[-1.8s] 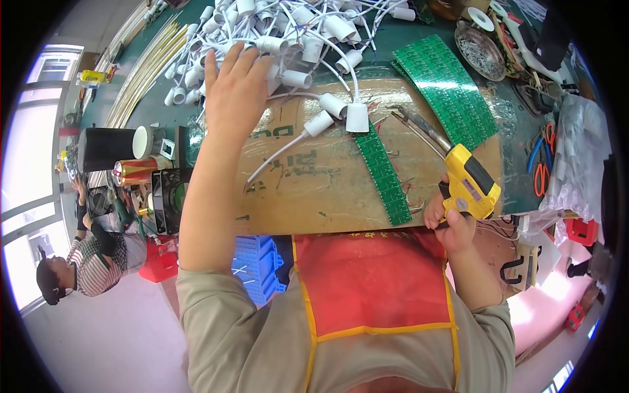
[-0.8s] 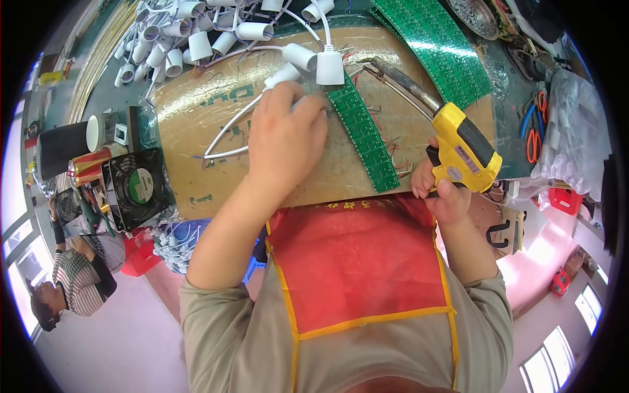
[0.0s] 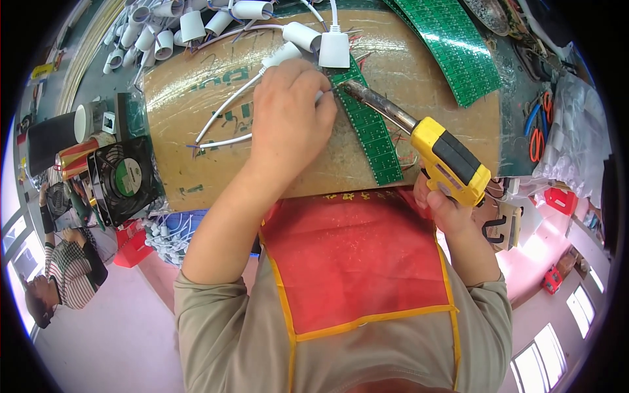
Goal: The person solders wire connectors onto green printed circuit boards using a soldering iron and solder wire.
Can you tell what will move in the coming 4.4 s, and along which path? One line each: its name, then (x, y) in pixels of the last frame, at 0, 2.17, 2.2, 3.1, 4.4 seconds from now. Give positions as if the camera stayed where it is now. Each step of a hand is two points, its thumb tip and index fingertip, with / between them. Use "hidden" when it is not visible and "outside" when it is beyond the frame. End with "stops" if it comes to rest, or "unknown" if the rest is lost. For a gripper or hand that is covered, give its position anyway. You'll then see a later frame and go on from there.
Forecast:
yellow soldering gun: (442, 155) (448, 157) (448, 157) (441, 160) (462, 158)
right hand: (422, 194)/(419, 179) (428, 197)/(424, 183) (428, 197)/(424, 183) (419, 198)/(418, 181) (434, 194)/(431, 147)

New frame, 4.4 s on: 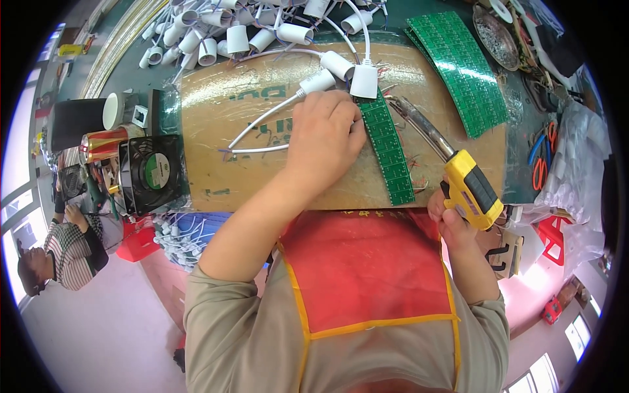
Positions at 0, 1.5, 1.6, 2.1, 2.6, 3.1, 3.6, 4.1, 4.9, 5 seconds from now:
yellow soldering gun: (468, 185) (475, 180) (477, 176) (475, 169) (461, 191) (453, 197) (454, 195) (453, 194) (457, 199) (458, 199)
white lamp socket with wire: (329, 126) (353, 95) stops
white lamp socket with wire: hidden (269, 176) (271, 177) (271, 153) (340, 121) stops
left hand: (356, 124)/(355, 118) (352, 160)/(360, 138) (353, 158)/(361, 137) (348, 137)/(353, 126) (352, 128)/(357, 121) stops
right hand: (441, 216)/(441, 173) (455, 218)/(441, 168) (458, 220)/(440, 163) (457, 214)/(445, 140) (436, 225)/(433, 191) (430, 227)/(430, 203) (433, 227)/(430, 195) (434, 226)/(429, 196) (435, 227)/(434, 211) (434, 227)/(434, 211)

